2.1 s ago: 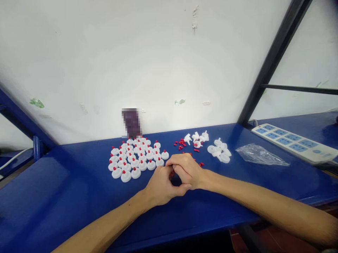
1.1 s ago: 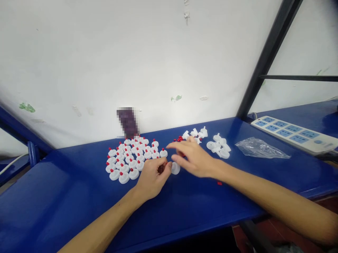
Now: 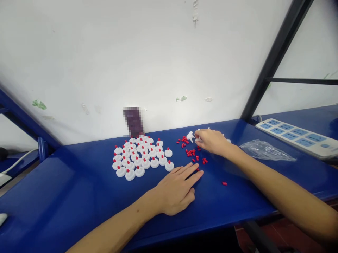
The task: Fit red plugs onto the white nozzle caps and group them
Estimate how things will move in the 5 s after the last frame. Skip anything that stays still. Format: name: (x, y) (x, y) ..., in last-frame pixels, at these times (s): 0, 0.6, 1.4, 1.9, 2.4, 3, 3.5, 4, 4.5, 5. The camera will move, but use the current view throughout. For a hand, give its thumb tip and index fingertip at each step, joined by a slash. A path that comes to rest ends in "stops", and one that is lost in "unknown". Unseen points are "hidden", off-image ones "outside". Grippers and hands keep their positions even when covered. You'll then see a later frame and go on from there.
white nozzle cap: (197, 138) (191, 137) (187, 154) (185, 160) (180, 160) (189, 169) (198, 179) (194, 177) (190, 175) hidden
small red plug: hidden hidden hidden (175, 163) (173, 156) (178, 164) (179, 166) (181, 169) (183, 171) hidden
left hand: (193, 191)/(204, 174) (188, 185)/(198, 189) (176, 165)/(182, 164) (175, 166)/(177, 167) (172, 155)/(170, 150) (178, 166)/(177, 177) (185, 180)/(184, 186) (181, 172)/(183, 180) (194, 195)/(187, 185) (206, 195)/(192, 183)
right hand: (198, 140)/(197, 139) (189, 134)/(191, 136) (187, 149)/(186, 155) (183, 155)/(184, 161) (182, 156)/(174, 159) (183, 163)/(185, 172) (186, 197)/(197, 184) (180, 171)/(181, 175) (182, 178)/(170, 173) (185, 167)/(176, 175)

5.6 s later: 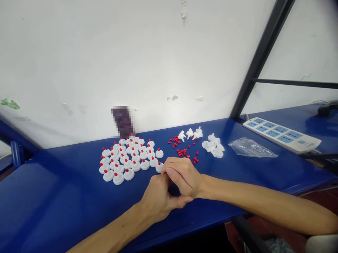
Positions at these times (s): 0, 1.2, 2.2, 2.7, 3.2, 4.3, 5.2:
white nozzle cap: hidden (159, 177) (153, 167) stops
white nozzle cap: hidden (181, 136) (179, 134) (177, 136) (174, 141) (169, 155) hidden
small red plug: hidden (158, 173) (152, 163) stops
left hand: (194, 196)/(182, 188) (162, 174)/(155, 180) (184, 199)/(190, 175) (182, 177)/(189, 171) (176, 182)/(186, 187) (163, 160)/(159, 166) (172, 164)/(170, 179)
right hand: (168, 171)/(166, 182) (182, 137)/(179, 133) (182, 136)/(182, 135) (180, 140)/(181, 140) (175, 144)/(178, 145) (170, 163)/(172, 162) (168, 160)/(176, 167)

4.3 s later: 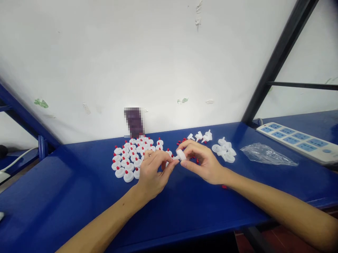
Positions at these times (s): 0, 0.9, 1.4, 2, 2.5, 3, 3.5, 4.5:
white nozzle cap: (181, 155) hidden hidden hidden hidden (170, 174) (160, 176) hidden
white nozzle cap: hidden hidden hidden hidden hidden hidden (206, 135) (193, 136)
small red plug: (173, 160) (178, 161) hidden hidden hidden hidden (160, 172) hidden
left hand: (175, 160)/(171, 165) (184, 164)/(181, 179) (199, 189)/(195, 181) (200, 185)/(188, 187) (195, 182)/(190, 183) (168, 168)/(162, 178) (165, 173)/(157, 174) (185, 178)/(182, 175)
right hand: (182, 162)/(184, 162) (180, 160)/(188, 167) (177, 168)/(172, 171) (175, 166)/(177, 176) (177, 164)/(175, 174) (193, 138)/(194, 141) (205, 136)/(207, 137) (195, 139)/(196, 141)

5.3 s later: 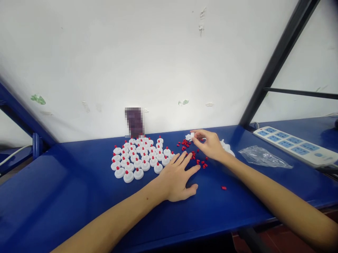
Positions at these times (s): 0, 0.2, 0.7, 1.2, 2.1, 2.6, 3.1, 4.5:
white nozzle cap: (192, 136) (191, 135) (192, 134) (196, 144) (202, 161) (203, 162) (201, 163) (197, 165)
left hand: (197, 188)/(201, 168) (199, 185)/(200, 167) (193, 178)/(192, 173) (188, 176)/(183, 186) (192, 175)/(187, 185) (193, 178)/(187, 186) (190, 169)/(187, 175) (186, 162)/(184, 173)
right hand: (194, 138)/(194, 139) (193, 138)/(194, 140) (195, 136)/(190, 136) (189, 165)/(198, 165) (205, 167)/(201, 168) (206, 168)/(201, 168) (200, 172)/(195, 172) (189, 167)/(180, 163)

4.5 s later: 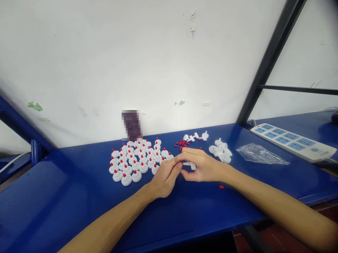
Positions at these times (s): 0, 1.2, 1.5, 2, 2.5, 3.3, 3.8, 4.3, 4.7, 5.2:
white nozzle cap: (192, 166) hidden hidden hidden hidden (174, 171) (172, 160) stops
white nozzle cap: hidden hidden hidden hidden hidden (206, 136) (206, 136) (196, 130) (193, 133) (188, 139)
small red plug: hidden hidden hidden hidden hidden (177, 169) (175, 161) (173, 155) stops
left hand: (182, 163)/(180, 174) (185, 166)/(186, 173) (202, 181)/(191, 171) (199, 179)/(189, 177) (202, 184)/(190, 180) (178, 167)/(173, 173) (172, 162)/(169, 167) (193, 191)/(206, 173) (196, 188)/(200, 164) (195, 182)/(198, 163)
right hand: (184, 168)/(175, 165) (187, 160)/(174, 164) (180, 160)/(177, 168) (179, 161)/(181, 171) (180, 162)/(179, 171) (204, 134)/(204, 132) (205, 139)/(205, 135) (197, 129)/(195, 127) (193, 134)/(191, 131) (188, 143)/(188, 136)

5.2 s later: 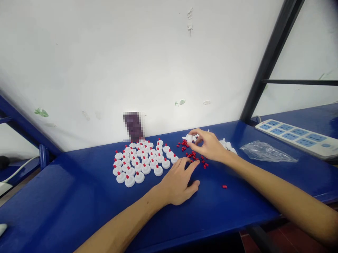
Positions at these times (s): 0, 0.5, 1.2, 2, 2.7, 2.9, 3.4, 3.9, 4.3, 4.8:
white nozzle cap: (189, 139) (188, 141) (188, 148) (198, 162) (199, 164) (200, 165) (195, 165) hidden hidden hidden
left hand: (198, 182)/(201, 163) (192, 174)/(196, 166) (184, 168)/(190, 168) (191, 164)/(184, 164) (192, 164)/(188, 164) (191, 162)/(187, 164) (189, 167)/(185, 175) (200, 173)/(189, 176) (199, 169)/(191, 173) (202, 175)/(190, 179)
right hand: (189, 143)/(189, 136) (189, 146)/(187, 138) (189, 151)/(185, 146) (188, 150)/(199, 160) (189, 157)/(196, 162) (192, 158)/(193, 159) (185, 156)/(179, 159) (179, 158)/(179, 168) (182, 156)/(183, 167) (183, 162)/(185, 171)

